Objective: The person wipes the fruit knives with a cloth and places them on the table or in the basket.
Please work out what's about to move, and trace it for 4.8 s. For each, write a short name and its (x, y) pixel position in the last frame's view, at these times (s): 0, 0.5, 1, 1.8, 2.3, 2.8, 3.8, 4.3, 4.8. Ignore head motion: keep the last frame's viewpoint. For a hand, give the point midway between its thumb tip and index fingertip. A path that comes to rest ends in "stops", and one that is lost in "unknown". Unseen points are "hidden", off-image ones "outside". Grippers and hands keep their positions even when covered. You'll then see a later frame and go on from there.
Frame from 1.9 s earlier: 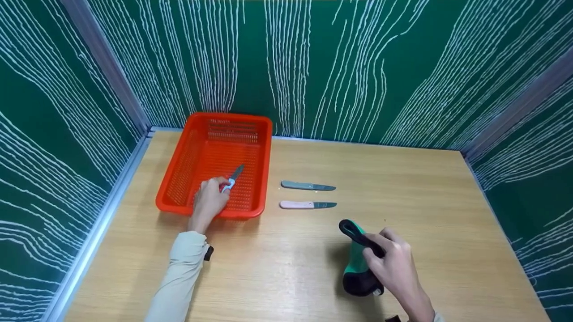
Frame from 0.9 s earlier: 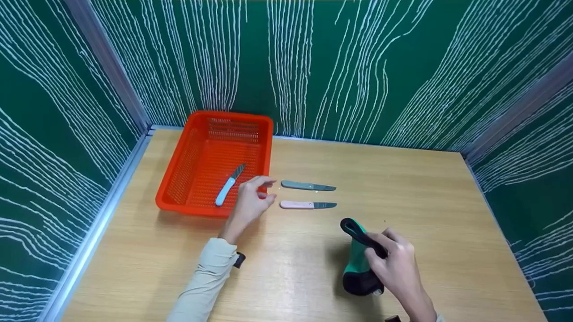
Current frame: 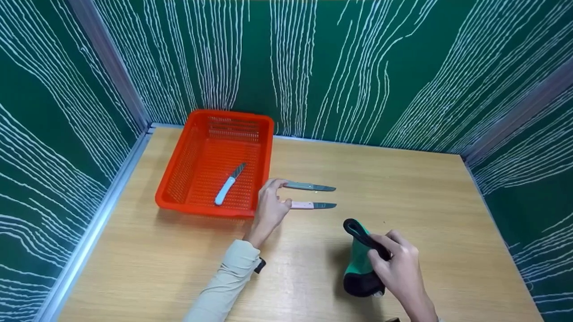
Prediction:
pink-handled fruit knife: (309, 206) (309, 206) (308, 205) (310, 208) (307, 205) (311, 210) (326, 231) stops
green cloth with black trim: (361, 259) (360, 256) (358, 254) (358, 256) (358, 257) (360, 258) (361, 243) (354, 235) (355, 236)
left hand: (302, 189) (306, 198) (302, 203) (305, 207) (308, 208) (311, 209) (318, 233) (319, 237) (316, 237)
right hand: (384, 241) (381, 239) (379, 238) (379, 239) (381, 240) (383, 241) (389, 229) (356, 238) (365, 234)

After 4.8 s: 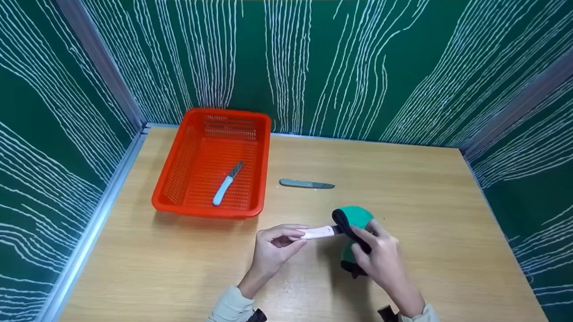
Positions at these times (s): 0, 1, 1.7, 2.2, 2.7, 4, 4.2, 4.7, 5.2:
green cloth with black trim: (355, 234) (361, 241) (352, 230) (354, 241) (372, 239) (355, 236) (355, 240) (367, 240) (356, 241)
right hand: (365, 232) (387, 229) (359, 235) (373, 232) (401, 228) (369, 232) (374, 230) (391, 227) (382, 227)

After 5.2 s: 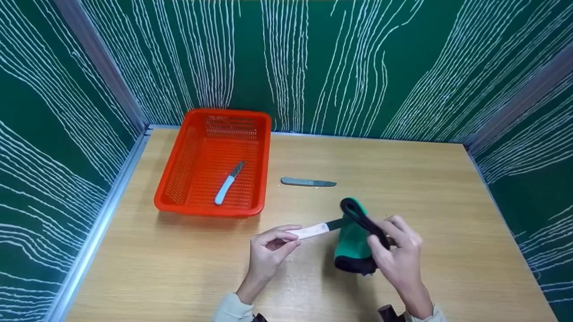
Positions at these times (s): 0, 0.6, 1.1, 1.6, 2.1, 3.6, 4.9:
green cloth with black trim: (355, 238) (348, 233) (354, 241) (364, 246) (365, 250) (351, 230) (355, 243)
left hand: (309, 239) (312, 241) (308, 239) (302, 234) (293, 222) (307, 226) (295, 225)
right hand: (382, 224) (352, 236) (368, 231) (384, 231) (385, 235) (345, 235) (376, 228)

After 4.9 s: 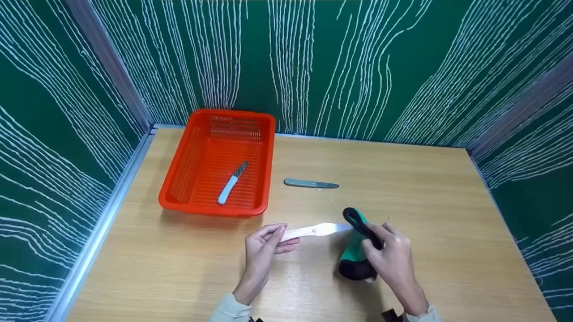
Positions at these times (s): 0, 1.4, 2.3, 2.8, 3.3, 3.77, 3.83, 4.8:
green cloth with black trim: (357, 244) (347, 229) (364, 241) (342, 240) (339, 228) (343, 234) (344, 236) (354, 238)
right hand: (378, 230) (345, 236) (389, 227) (361, 229) (336, 236) (353, 232) (356, 231) (383, 226)

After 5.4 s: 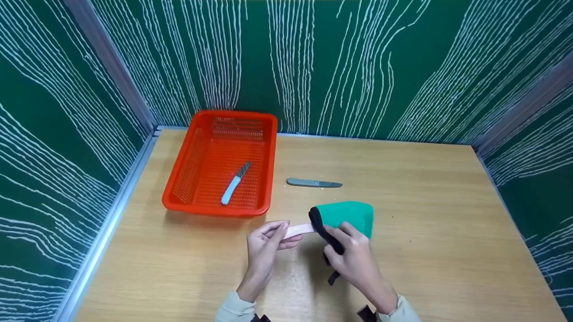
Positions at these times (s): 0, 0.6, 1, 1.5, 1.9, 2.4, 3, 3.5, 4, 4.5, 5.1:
pink-handled fruit knife: (309, 228) (312, 226) (308, 222) (283, 202) (259, 183) (219, 167) (207, 163) (210, 166) (209, 176) (214, 180) (210, 183)
green cloth with black trim: (344, 224) (347, 233) (356, 244) (356, 250) (357, 251) (358, 252) (360, 252) (361, 254) stops
left hand: (300, 222) (297, 223) (290, 223) (270, 211) (252, 199) (223, 178) (217, 170) (220, 166) (221, 178) (226, 179) (254, 169)
right hand: (339, 233) (357, 229) (375, 230) (376, 234) (378, 234) (380, 235) (381, 235) (382, 237) (381, 237) (385, 238) (386, 239)

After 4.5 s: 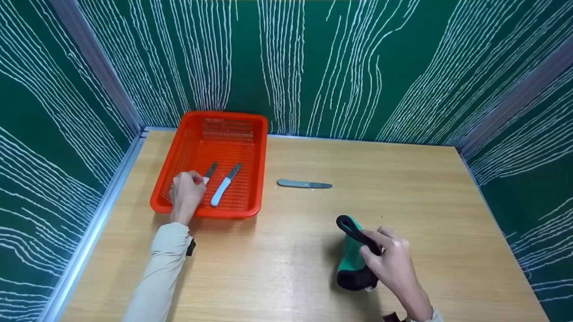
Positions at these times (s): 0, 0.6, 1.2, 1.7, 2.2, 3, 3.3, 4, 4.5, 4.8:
green cloth with black trim: (354, 254) (353, 255) (353, 249) (356, 244) (361, 238) (359, 237) (356, 236) (360, 240) stops
left hand: (216, 180) (245, 170) (277, 165) (294, 168) (301, 169) (308, 179) (307, 182) (304, 188) (306, 187) (310, 193)
right hand: (375, 237) (376, 238) (377, 232) (382, 228) (387, 222) (381, 220) (378, 220) (382, 223) (383, 225) (387, 224)

